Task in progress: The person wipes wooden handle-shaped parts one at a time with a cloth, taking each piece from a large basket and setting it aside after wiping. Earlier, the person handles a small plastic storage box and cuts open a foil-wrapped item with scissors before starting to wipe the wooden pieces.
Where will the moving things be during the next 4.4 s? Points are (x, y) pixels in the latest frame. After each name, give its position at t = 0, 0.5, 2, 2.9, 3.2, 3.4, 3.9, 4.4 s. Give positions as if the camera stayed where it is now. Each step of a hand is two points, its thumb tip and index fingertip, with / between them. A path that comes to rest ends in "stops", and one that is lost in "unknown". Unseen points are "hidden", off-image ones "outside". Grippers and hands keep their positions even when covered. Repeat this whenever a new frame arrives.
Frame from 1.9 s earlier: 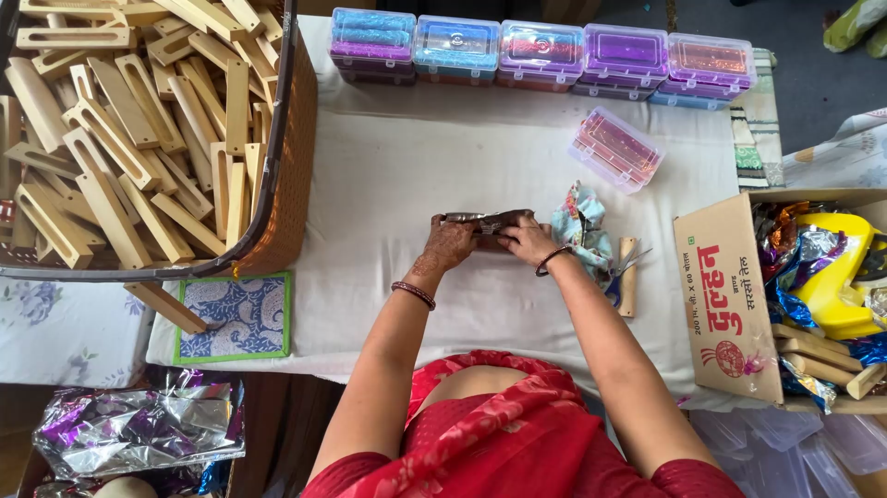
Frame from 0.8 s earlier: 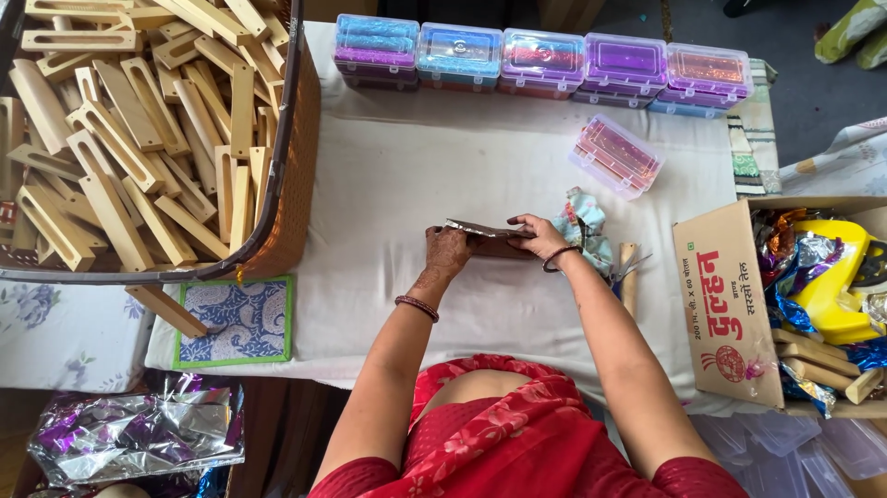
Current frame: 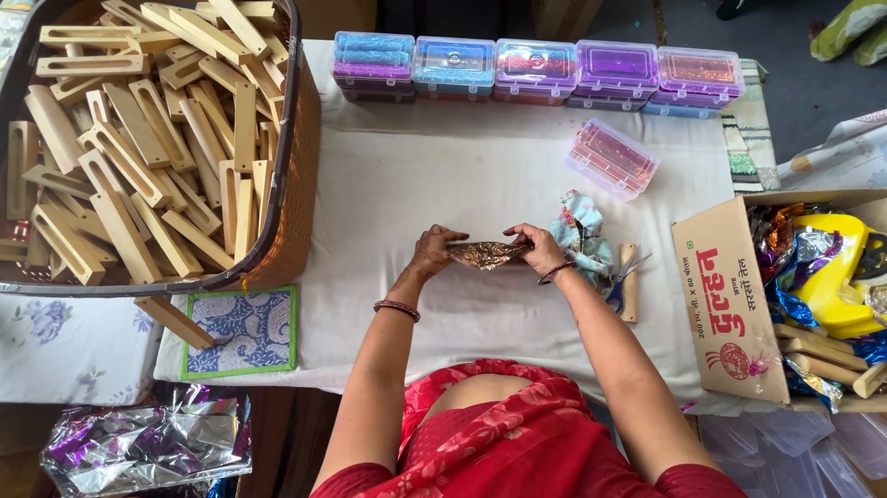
left hand: (462, 260)/(467, 236) (461, 257)/(473, 238) (472, 263)/(475, 245) (471, 252)/(481, 248) (471, 257)/(479, 244) (466, 268)/(472, 250) (471, 251)/(472, 242) (480, 241)/(473, 239)
right hand: (510, 253)/(504, 234) (516, 257)/(498, 244) (512, 256)/(500, 253) (511, 263)/(507, 250) (510, 254)/(506, 248) (509, 254)/(505, 250) (505, 250)/(506, 243) (503, 242)/(491, 220)

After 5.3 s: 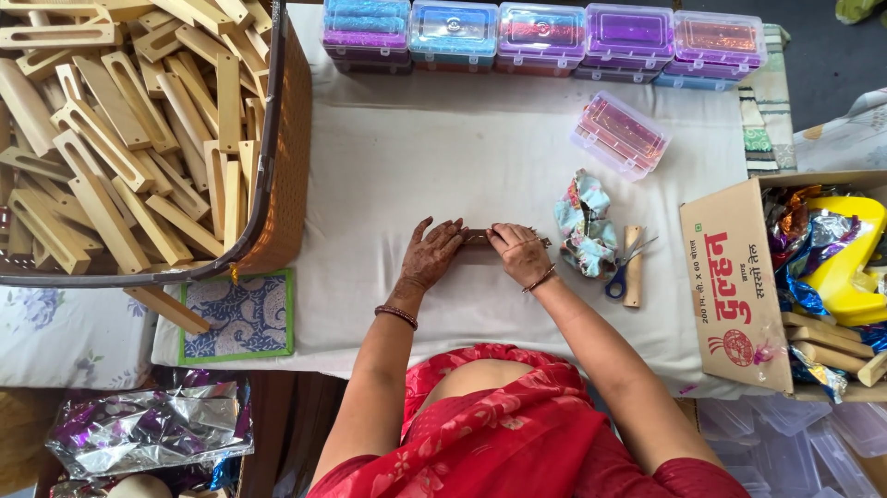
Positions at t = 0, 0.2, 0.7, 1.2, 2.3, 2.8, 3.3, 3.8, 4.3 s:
brown foil-wrapped bundle: (480, 239) (476, 239) (562, 161) (671, 147) (534, 145) (521, 159) (545, 164) (514, 183) (482, 208)
clear plastic box with copper and red foil: (619, 136) (619, 136) (619, 136) (619, 136) (532, 131) (506, 127) (504, 134) (465, 173) (472, 186)
left hand: (456, 245)/(465, 228) (451, 248)/(451, 233) (449, 237)/(442, 233) (454, 231)/(446, 225) (454, 230)/(448, 227) (464, 182)/(456, 164) (486, 150)/(469, 131) (436, 199)/(412, 198) (430, 168)/(428, 160)
right hand: (497, 240)/(490, 233) (497, 241)/(490, 233) (571, 182)/(581, 169) (672, 146)/(683, 139) (541, 148)/(549, 134) (529, 165)/(538, 150) (552, 163)/(553, 153) (518, 184)/(521, 172) (506, 214)/(496, 206)

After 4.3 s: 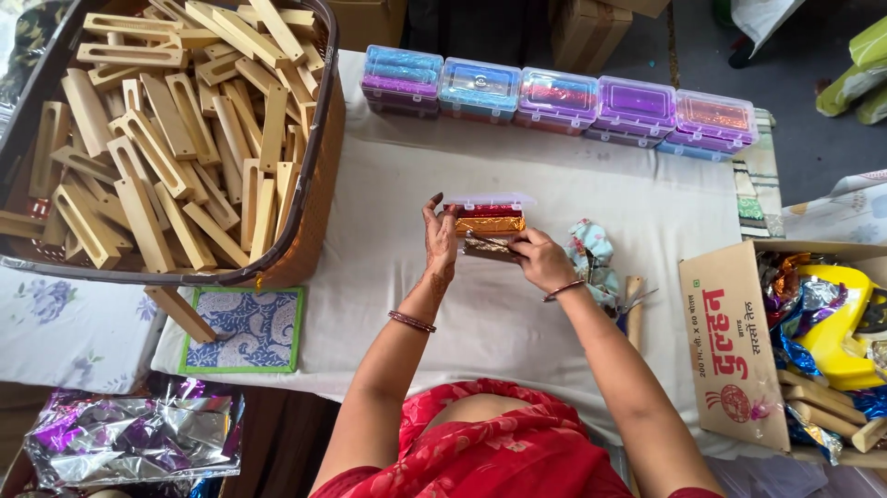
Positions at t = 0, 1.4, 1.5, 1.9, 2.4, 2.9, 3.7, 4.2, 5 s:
blue-handled scissors: (626, 307) (626, 307) (626, 307) (626, 307) (626, 307) (626, 307) (618, 279) (532, 289) (538, 297)
left hand: (451, 206)/(449, 199) (462, 251)/(476, 241) (461, 250)/(476, 239) (459, 253)/(475, 238) (463, 255)/(474, 238) (474, 255)/(475, 241) (535, 271)/(529, 263) (534, 263)/(528, 265) (534, 244)/(533, 233)
right hand: (518, 254)/(509, 246) (521, 245)/(522, 236) (522, 242)/(521, 232) (517, 250)/(520, 239) (538, 247)/(535, 238) (642, 310)/(654, 312) (618, 286)/(632, 282) (535, 310)/(544, 300) (525, 307)/(530, 336)

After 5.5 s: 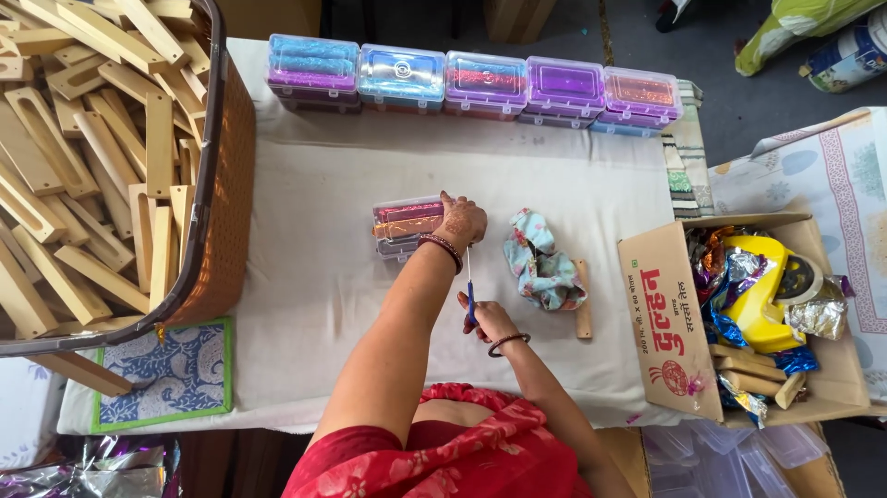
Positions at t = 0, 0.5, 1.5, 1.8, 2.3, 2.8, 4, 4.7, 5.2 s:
clear plastic box with copper and red foil: (414, 228) (415, 229) (414, 224) (405, 223) (402, 230) (405, 229) (303, 63) (277, 59) (277, 59)
blue-handled scissors: (470, 288) (469, 289) (493, 276) (492, 278) (518, 286) stops
left hand: (468, 238)/(472, 228) (470, 235)/(475, 223) (484, 244)/(483, 243) (406, 241)/(402, 233) (360, 252)/(349, 235) (371, 255)/(361, 247) (379, 287)/(370, 258) (383, 286)/(373, 257) (160, 175)/(150, 152)
right hand: (461, 295)/(468, 326) (461, 293)/(467, 325) (479, 293)/(501, 298) (500, 293)/(514, 289) (430, 262)/(438, 222) (437, 254)/(444, 229) (362, 93)/(364, 72) (380, 229)/(376, 204) (552, 262)/(558, 242)

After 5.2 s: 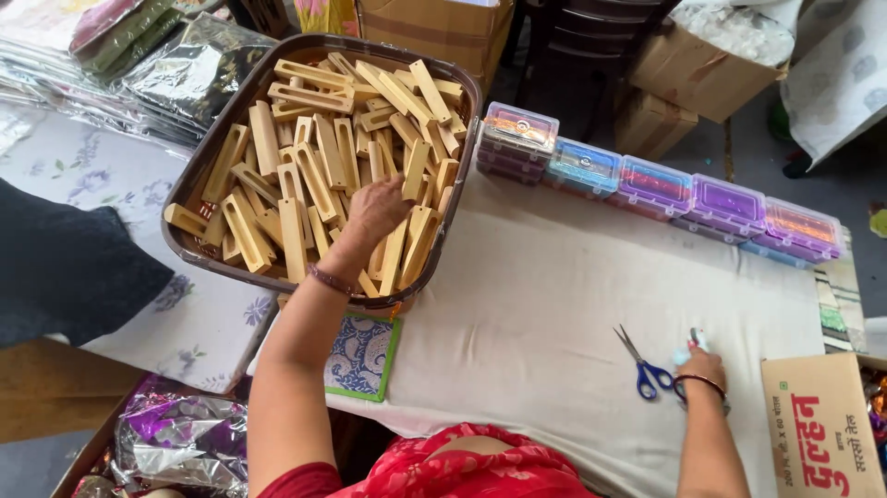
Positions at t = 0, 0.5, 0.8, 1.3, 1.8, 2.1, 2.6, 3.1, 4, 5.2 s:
light blue floral cloth: (693, 354) (619, 347) (601, 357) (602, 363) (677, 379) (675, 386) (621, 332) (598, 346) (582, 347) (578, 338)
slotted wooden handle: hidden hidden hidden hidden (589, 231) (550, 321) (546, 325) (546, 325) (546, 322) (555, 330)
slotted wooden handle: hidden hidden hidden hidden (592, 226) (584, 321) (582, 330) (581, 338) (547, 351) (580, 341)
left hand: (413, 200)/(406, 182) (410, 222)/(397, 176) (420, 202)/(412, 193) (413, 221)/(439, 178) (547, 266)/(572, 264) (574, 382)/(599, 364) outside unknown
right hand: (682, 363)/(690, 346) (607, 347)/(594, 326) (576, 372)/(571, 344) (571, 378)/(567, 348) (649, 374)/(640, 360) (621, 386)/(629, 370) (555, 342)/(561, 319) (561, 342)/(561, 327) (555, 358)/(558, 334) (548, 343)/(546, 335)

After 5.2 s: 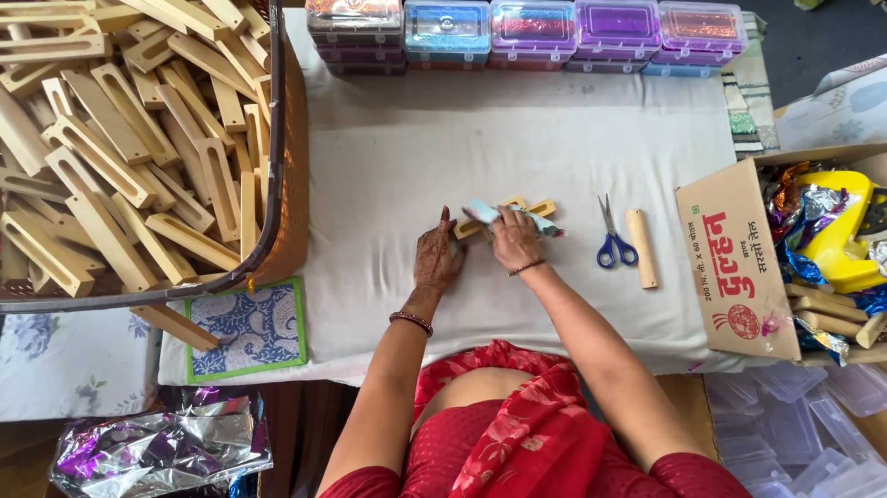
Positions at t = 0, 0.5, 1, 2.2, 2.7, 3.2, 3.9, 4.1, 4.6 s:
light blue floral cloth: (510, 220) (538, 214) (516, 213) (537, 204) (570, 215) (525, 218) (530, 211) (513, 214) (527, 218)
slotted wooden handle: (485, 220) (481, 217) (467, 224) (482, 198) (466, 204) stops
slotted wooden handle: (523, 217) (493, 233) (479, 239) (492, 224) (506, 229) (486, 236) stops
left hand: (463, 249)/(441, 206) (478, 259)/(444, 206) (471, 253)/(433, 208) (477, 240)/(466, 226) (490, 243)/(487, 232) (469, 228)/(479, 230) (470, 226)/(481, 232) (464, 224)/(479, 232) (475, 228)/(484, 236)
right hand: (492, 231)/(489, 223) (524, 222)/(517, 202) (495, 225)/(483, 219) (523, 231)/(522, 227) (544, 238)/(554, 206) (503, 242)/(504, 212) (521, 232)/(509, 205) (512, 230)/(504, 212) (520, 231)/(510, 213)

